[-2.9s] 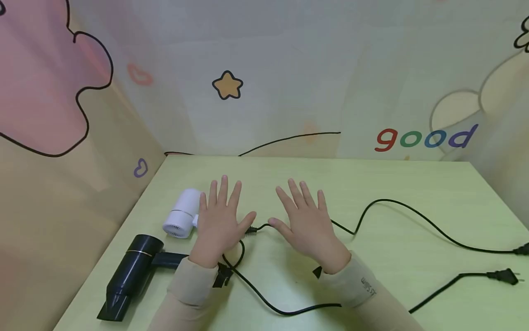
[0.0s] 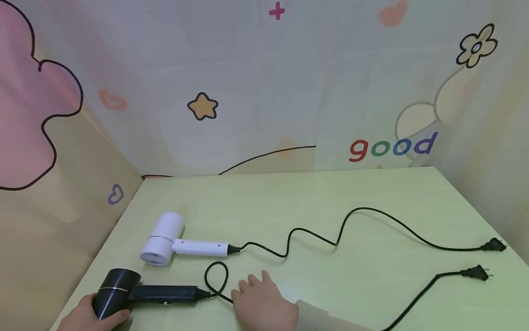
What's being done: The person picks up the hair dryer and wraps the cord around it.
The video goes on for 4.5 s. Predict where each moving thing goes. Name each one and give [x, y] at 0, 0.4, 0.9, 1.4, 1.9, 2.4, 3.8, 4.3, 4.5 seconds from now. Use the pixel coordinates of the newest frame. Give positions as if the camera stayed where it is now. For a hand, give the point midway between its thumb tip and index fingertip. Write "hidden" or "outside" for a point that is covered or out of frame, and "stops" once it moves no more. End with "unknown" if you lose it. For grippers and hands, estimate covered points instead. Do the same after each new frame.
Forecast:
black hair dryer with cord: [122, 290] [121, 293] [137, 254] [195, 212] [234, 200] [244, 194] [250, 184] [251, 181] [253, 181]
right hand: [246, 295] [253, 296] [275, 268] [305, 209] [323, 195] [314, 198] [291, 232] stops

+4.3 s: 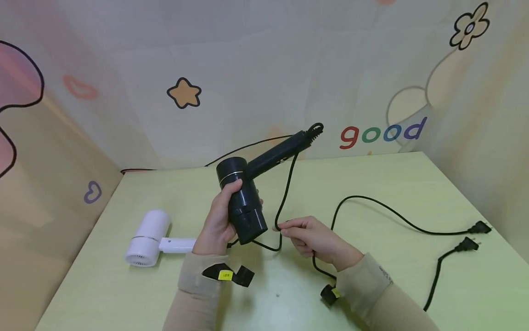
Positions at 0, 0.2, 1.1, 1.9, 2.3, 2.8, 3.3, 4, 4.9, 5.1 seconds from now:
black hair dryer with cord: [241, 176] [243, 176] [245, 189] [255, 200] [258, 197] [251, 190] [242, 183] [231, 177] stops
left hand: [247, 179] [249, 180] [247, 195] [255, 201] [258, 198] [253, 192] [245, 185] [235, 181] stops
right hand: [280, 226] [282, 225] [303, 191] [316, 151] [322, 135] [319, 134] [330, 168] [305, 210] [304, 207] [305, 205]

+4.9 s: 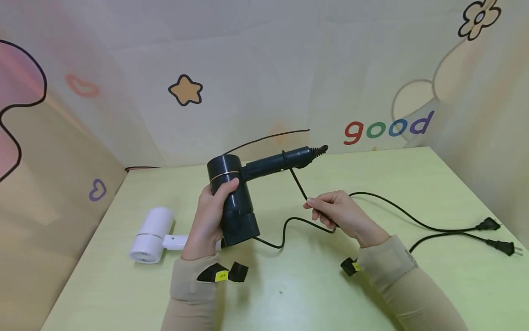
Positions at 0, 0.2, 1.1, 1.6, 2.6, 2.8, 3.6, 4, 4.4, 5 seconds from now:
black hair dryer with cord: [233, 175] [237, 175] [245, 182] [267, 194] [270, 194] [265, 191] [249, 180] [237, 176] [228, 173] [227, 173]
left hand: [238, 178] [241, 179] [245, 186] [266, 195] [271, 193] [267, 191] [252, 182] [240, 178] [232, 178] [231, 177]
right hand: [307, 204] [307, 202] [327, 184] [333, 165] [323, 168] [323, 173] [321, 180] [317, 191] [308, 195] [302, 199]

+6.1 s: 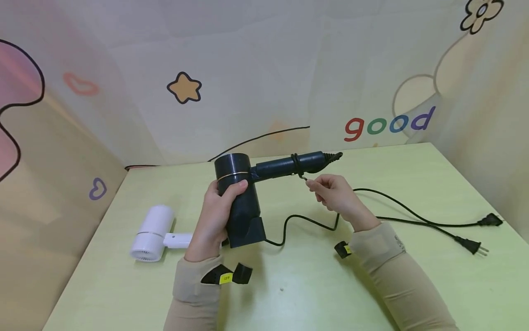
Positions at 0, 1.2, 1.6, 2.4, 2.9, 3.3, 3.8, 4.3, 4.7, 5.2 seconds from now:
black hair dryer with cord: [241, 175] [261, 195] [271, 199] [265, 190] [254, 180] [243, 176] [232, 172] stops
left hand: [242, 179] [261, 191] [271, 195] [265, 187] [256, 180] [245, 177] [234, 175] stops
right hand: [308, 185] [325, 178] [328, 177] [324, 185] [317, 190] [311, 194] [308, 202] stops

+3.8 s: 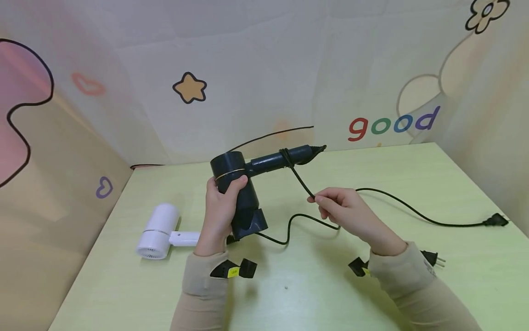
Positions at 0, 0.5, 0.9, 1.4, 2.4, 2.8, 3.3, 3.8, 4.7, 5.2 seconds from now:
black hair dryer with cord: [237, 171] [239, 171] [242, 172] [240, 170] [240, 169] [239, 170] [242, 173] [249, 182] [261, 192] [264, 190]
left hand: [240, 174] [241, 175] [244, 176] [241, 174] [240, 173] [238, 174] [239, 178] [246, 185] [260, 190] [264, 188]
right hand: [313, 201] [310, 203] [311, 203] [313, 203] [317, 201] [322, 195] [326, 180] [331, 169] [334, 141] [327, 134]

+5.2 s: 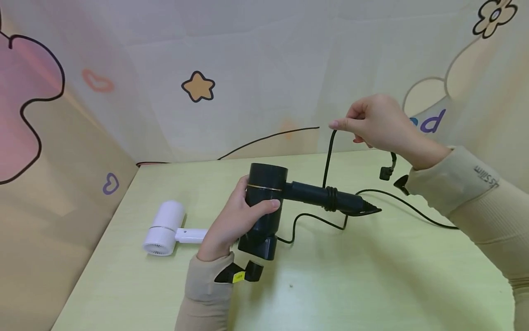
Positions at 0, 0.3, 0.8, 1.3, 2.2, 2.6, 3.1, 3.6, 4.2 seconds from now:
black hair dryer with cord: [273, 188] [272, 187] [261, 178] [249, 171] [243, 168] [237, 166] [228, 164] [223, 162] [231, 165]
left hand: [273, 187] [272, 184] [262, 176] [250, 171] [244, 170] [239, 170] [229, 167] [224, 166] [232, 168]
right hand: [337, 134] [331, 140] [329, 165] [323, 189] [310, 204] [309, 205] [313, 210] [314, 205] [313, 188]

